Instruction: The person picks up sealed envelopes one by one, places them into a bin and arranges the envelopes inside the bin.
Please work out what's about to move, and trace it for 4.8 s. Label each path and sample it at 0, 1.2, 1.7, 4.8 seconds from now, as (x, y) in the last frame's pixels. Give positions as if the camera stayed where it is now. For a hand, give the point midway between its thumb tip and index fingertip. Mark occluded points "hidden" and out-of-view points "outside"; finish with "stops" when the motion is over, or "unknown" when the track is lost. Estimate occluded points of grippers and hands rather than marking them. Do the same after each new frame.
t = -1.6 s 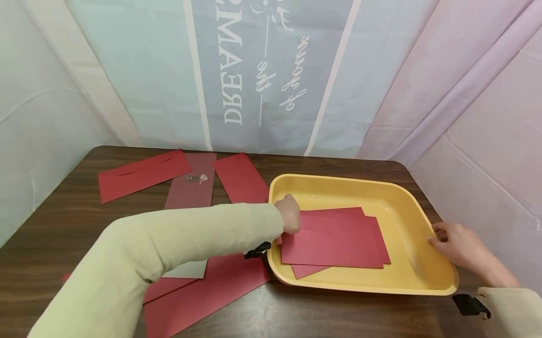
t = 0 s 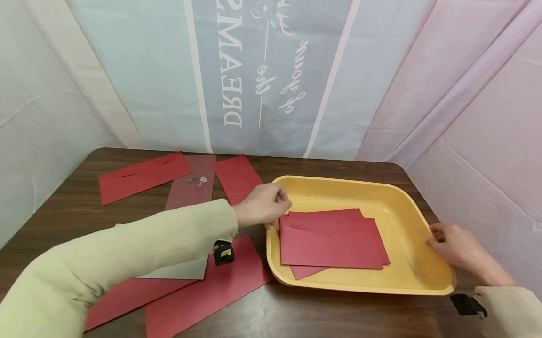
grey envelope with gold seal: (169, 270) (169, 270) (169, 270) (147, 252)
left hand: (294, 206) (235, 224) (219, 230) (126, 235)

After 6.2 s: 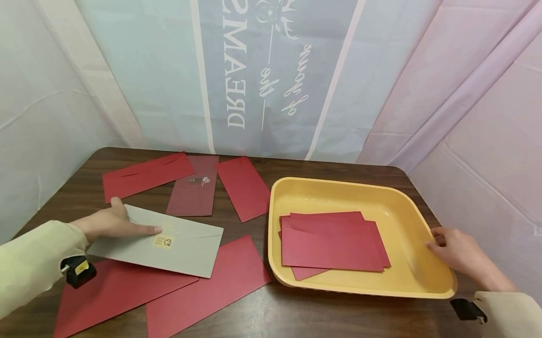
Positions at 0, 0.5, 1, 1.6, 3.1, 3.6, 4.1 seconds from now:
grey envelope with gold seal: (159, 241) (162, 237) (170, 231) (180, 224) (266, 224) (297, 223) (322, 232)
left hand: (133, 215) (129, 202) unknown

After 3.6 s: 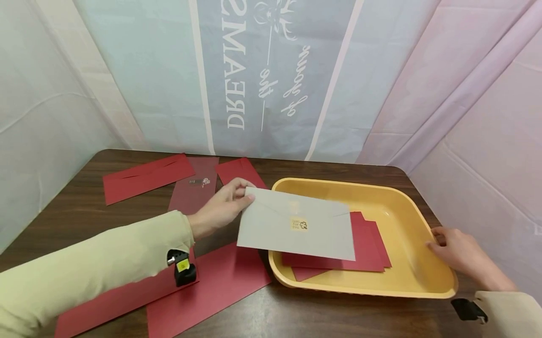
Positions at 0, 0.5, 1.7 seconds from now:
grey envelope with gold seal: (296, 223) (322, 232) (330, 242)
left hand: (257, 196) (287, 203) (297, 215)

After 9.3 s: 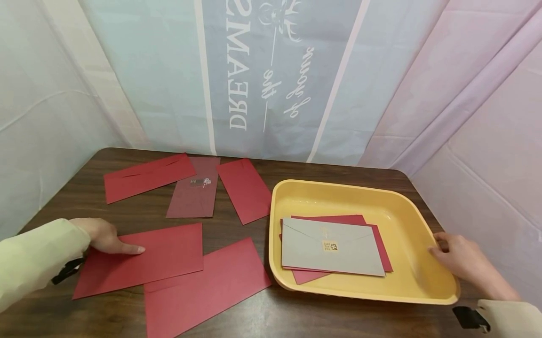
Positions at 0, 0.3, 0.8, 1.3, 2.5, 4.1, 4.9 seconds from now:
red envelope: (142, 259) (142, 259) (143, 257) (143, 256) (156, 245) (172, 233) (201, 218)
left hand: (125, 246) (124, 245) (128, 238) (126, 235) (123, 214) (145, 189) (159, 182)

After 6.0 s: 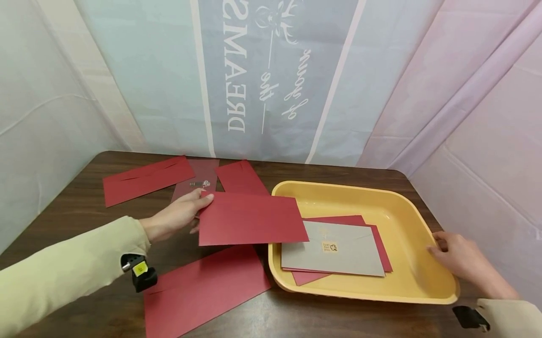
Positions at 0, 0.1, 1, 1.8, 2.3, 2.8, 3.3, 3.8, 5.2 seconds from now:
red envelope: (252, 219) (257, 219) (303, 234) (324, 239) (326, 238) (330, 238) (330, 241) stops
left hand: (214, 203) (221, 205) (270, 214) (296, 219) (297, 214) (297, 219) (297, 220) (300, 222) (299, 214)

